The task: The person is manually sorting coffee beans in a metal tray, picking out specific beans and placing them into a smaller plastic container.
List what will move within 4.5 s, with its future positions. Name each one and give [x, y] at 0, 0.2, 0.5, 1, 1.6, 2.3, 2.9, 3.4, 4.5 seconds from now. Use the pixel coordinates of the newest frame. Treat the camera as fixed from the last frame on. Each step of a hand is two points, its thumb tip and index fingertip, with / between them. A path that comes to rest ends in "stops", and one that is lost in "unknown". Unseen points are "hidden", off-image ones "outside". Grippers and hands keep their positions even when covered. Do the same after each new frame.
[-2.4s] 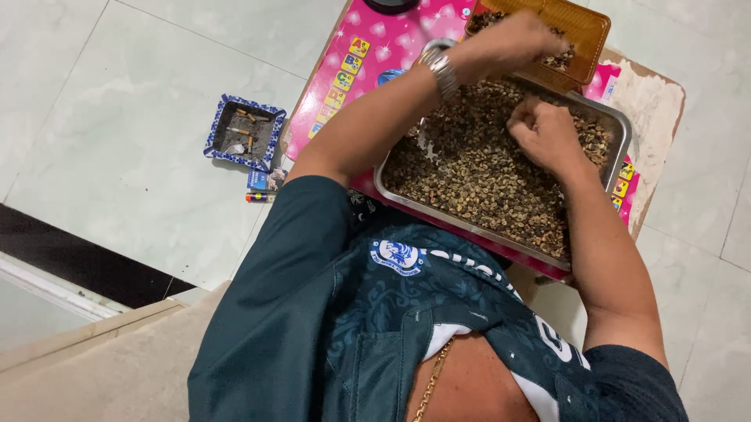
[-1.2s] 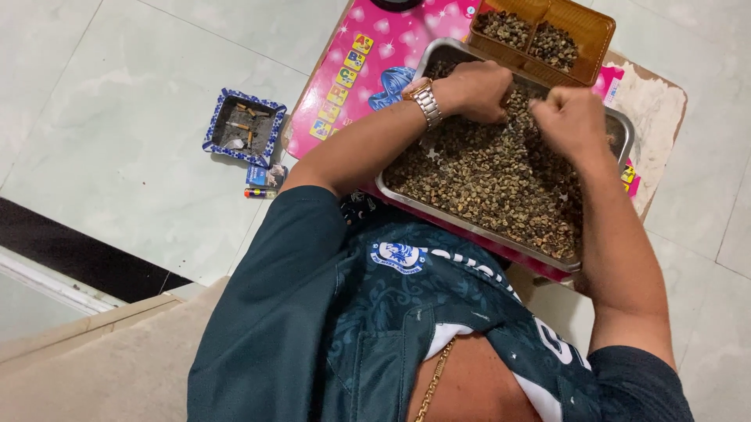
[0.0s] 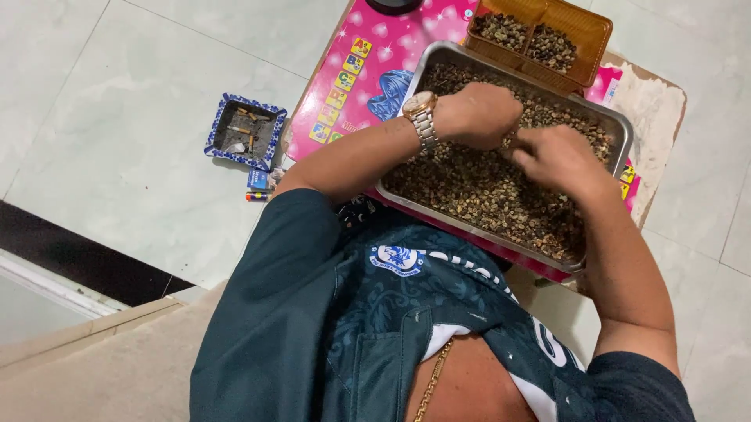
left hand: [492, 134]/[486, 133] [492, 133]/[483, 118] [484, 90]/[480, 97] [515, 73]/[523, 73] [489, 109]/[488, 117] [563, 23]/[566, 23] [495, 136]/[488, 115] [460, 179]/[471, 171] [508, 103]/[500, 105]
right hand: [520, 155]/[523, 158] [520, 147]/[519, 147] [501, 153]/[512, 148] [509, 145]/[509, 139] [508, 144]/[507, 139] [510, 143]/[516, 142] [518, 124]/[529, 118] [496, 157]/[493, 154] [522, 133]/[522, 129]

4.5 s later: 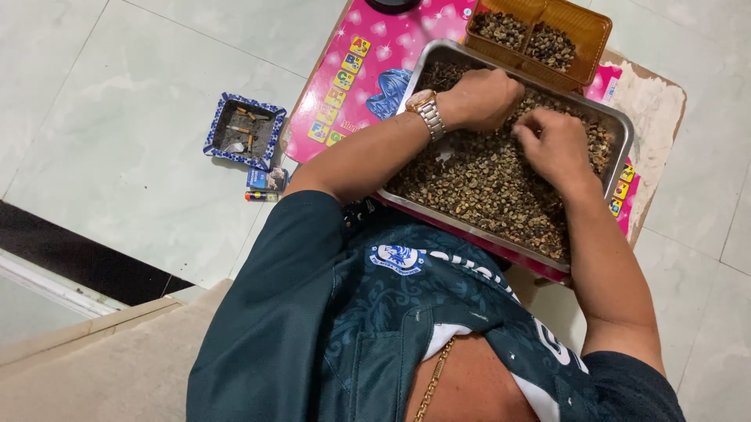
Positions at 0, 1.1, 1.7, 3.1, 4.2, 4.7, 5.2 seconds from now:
left hand: [507, 103]/[499, 105] [501, 113]/[494, 117] [501, 125]/[492, 127] [489, 129]/[491, 127] [596, 13]/[575, 28] [518, 101]/[513, 92] [487, 139]/[486, 138]
right hand: [522, 133]/[521, 129] [518, 136]/[522, 136] [520, 140]/[522, 137] [526, 119]/[528, 134] [504, 151]/[507, 147] [498, 159]/[504, 154] [504, 151]/[506, 150]

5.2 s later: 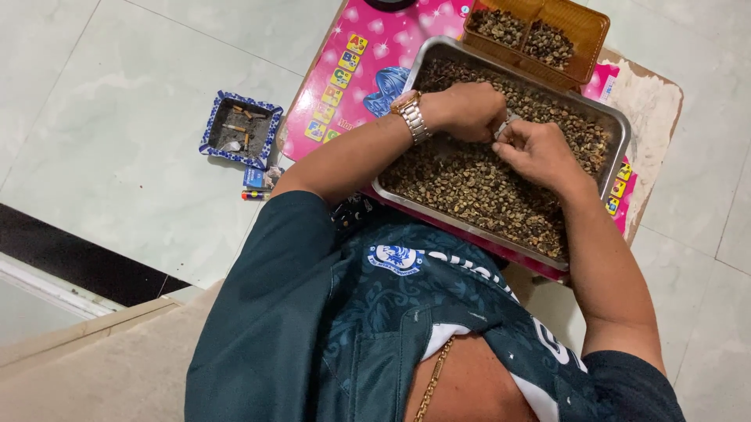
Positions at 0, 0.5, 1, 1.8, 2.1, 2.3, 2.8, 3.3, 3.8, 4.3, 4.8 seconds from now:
left hand: [485, 138]/[484, 137] [554, 33]/[552, 27] [492, 114]/[491, 113] [493, 130]/[492, 124] [476, 149]/[478, 144] [486, 140]/[480, 142] [542, 37]/[538, 41] [504, 105]/[503, 104] [451, 178]/[455, 142] [494, 127]/[493, 128] [496, 131]/[491, 114]
right hand: [503, 150]/[505, 149] [501, 149]/[507, 147] [500, 150]/[510, 154] [579, 22]/[575, 26] [535, 103]/[534, 94] [503, 166]/[509, 157] [504, 160]/[506, 154] [572, 41]/[570, 37] [523, 184]/[536, 149] [518, 150]/[521, 147] [509, 145]/[524, 123]

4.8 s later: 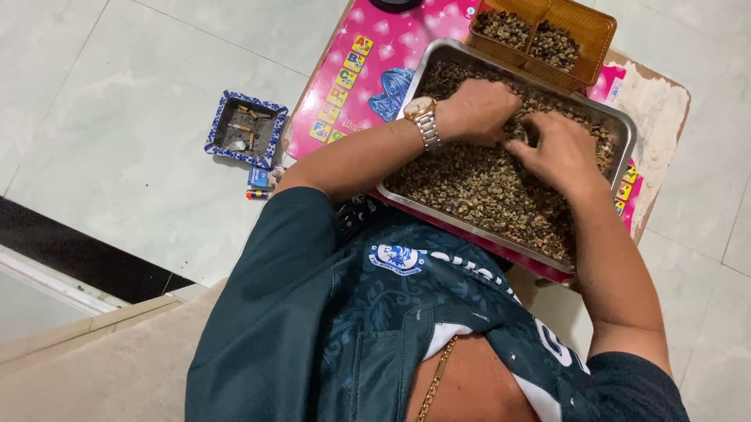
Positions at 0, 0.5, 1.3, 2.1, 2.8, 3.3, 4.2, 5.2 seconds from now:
left hand: [500, 133]/[496, 116] [514, 109]/[503, 101] [508, 113]/[500, 114] [496, 126]/[493, 116] [509, 103]/[510, 106] [508, 130]/[498, 124] [508, 124]/[502, 120] [515, 100]/[510, 111]
right hand: [513, 147]/[529, 125] [531, 121]/[531, 117] [546, 124]/[539, 114] [530, 123]/[536, 134] [515, 144]/[520, 143] [540, 120]/[539, 114] [545, 120]/[540, 112] [557, 106]/[563, 119]

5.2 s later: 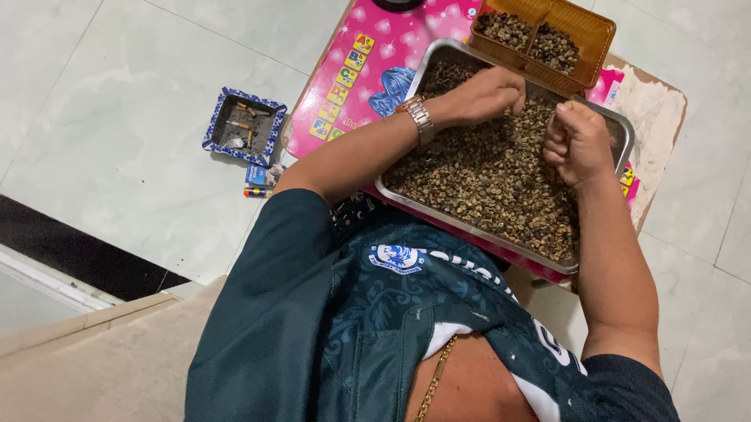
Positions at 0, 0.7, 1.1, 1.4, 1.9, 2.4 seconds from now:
left hand: [516, 100]/[511, 111] [512, 119]/[506, 114] [498, 142]/[496, 140] [501, 130]/[492, 131] [503, 126]/[496, 126] [526, 118]/[513, 117]
right hand: [558, 107]/[564, 120] [520, 151]/[523, 143] [544, 110]/[547, 130] [554, 106]/[557, 134] [524, 136]/[527, 128] [522, 146]/[519, 140]

